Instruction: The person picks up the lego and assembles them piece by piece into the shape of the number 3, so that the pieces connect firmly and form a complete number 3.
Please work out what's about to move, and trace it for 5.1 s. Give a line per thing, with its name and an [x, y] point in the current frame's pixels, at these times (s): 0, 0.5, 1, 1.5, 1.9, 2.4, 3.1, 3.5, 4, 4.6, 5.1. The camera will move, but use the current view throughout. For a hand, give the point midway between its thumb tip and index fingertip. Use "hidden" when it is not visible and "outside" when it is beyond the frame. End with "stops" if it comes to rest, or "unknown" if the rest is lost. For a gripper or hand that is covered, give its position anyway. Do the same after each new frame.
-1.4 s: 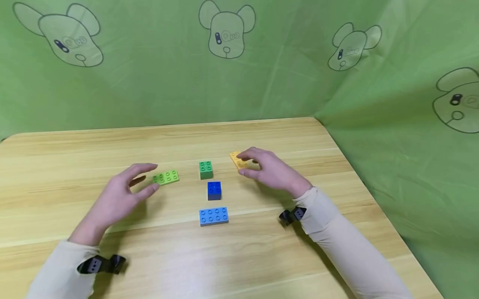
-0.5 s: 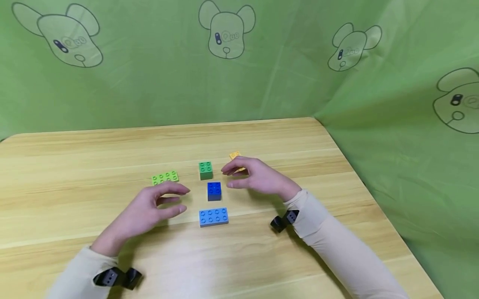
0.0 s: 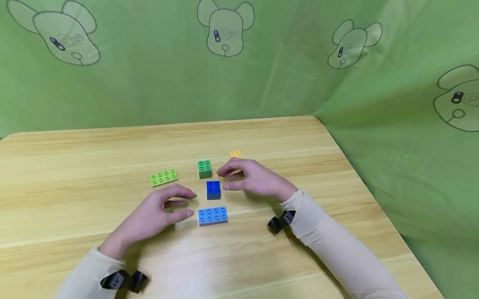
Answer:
dark blue square brick: [213, 189] [213, 189] [213, 189] [213, 189] [213, 189] [215, 188] [218, 195] [218, 197] [218, 204] [220, 208] [220, 208]
left hand: [207, 203] [213, 207] [215, 208] [218, 213] stops
right hand: [233, 179] [228, 183] [225, 185] [224, 186] [225, 186] [226, 185] [229, 192] [230, 195] [230, 203] [232, 209] [231, 210]

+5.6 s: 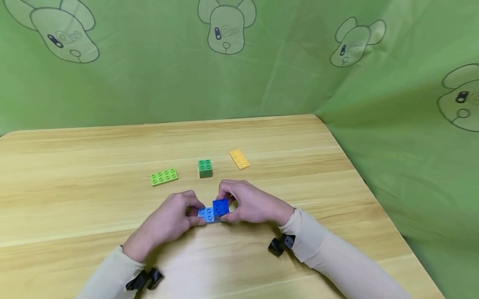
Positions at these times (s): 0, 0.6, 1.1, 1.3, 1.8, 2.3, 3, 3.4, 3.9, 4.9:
left hand: [218, 215] [210, 201] [187, 172] [180, 170] [174, 171] [176, 176] [174, 179] [174, 182] [175, 183] [178, 188]

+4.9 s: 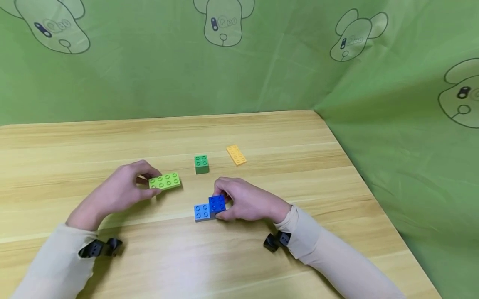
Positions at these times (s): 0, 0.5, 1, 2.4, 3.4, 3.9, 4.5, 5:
lime green flat plate: [165, 181] [170, 185] [177, 189] [202, 199] [209, 202] stops
left hand: [173, 185] [178, 187] [185, 193] [208, 202] [218, 205] stops

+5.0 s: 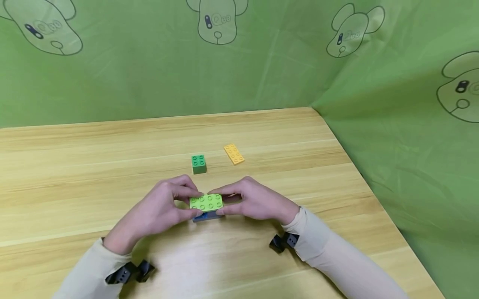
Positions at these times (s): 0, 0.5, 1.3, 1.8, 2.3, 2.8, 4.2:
left hand: [215, 205] [215, 205] [211, 191] [205, 175] [202, 163] [204, 159] [211, 161]

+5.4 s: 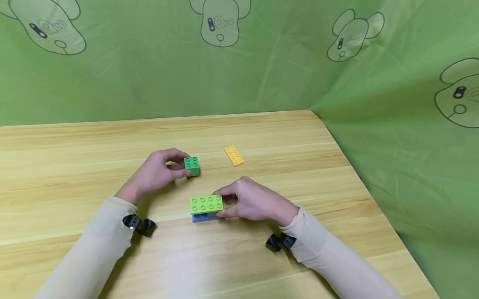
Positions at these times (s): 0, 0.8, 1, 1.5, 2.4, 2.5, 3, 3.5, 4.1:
green square brick: [192, 166] [192, 166] [193, 168] [192, 169] [197, 173] [196, 174] [199, 176] [206, 183] [215, 192]
left hand: [203, 165] [203, 167] [204, 169] [204, 170] [208, 173] [209, 174] [211, 177] [217, 184] [227, 192]

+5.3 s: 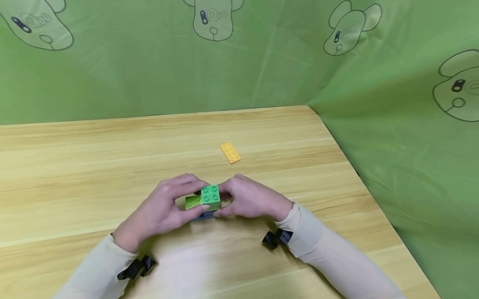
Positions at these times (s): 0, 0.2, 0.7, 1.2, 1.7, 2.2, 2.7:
left hand: [222, 199] [222, 199] [223, 199] [222, 198] [212, 171] [222, 157] [230, 150]

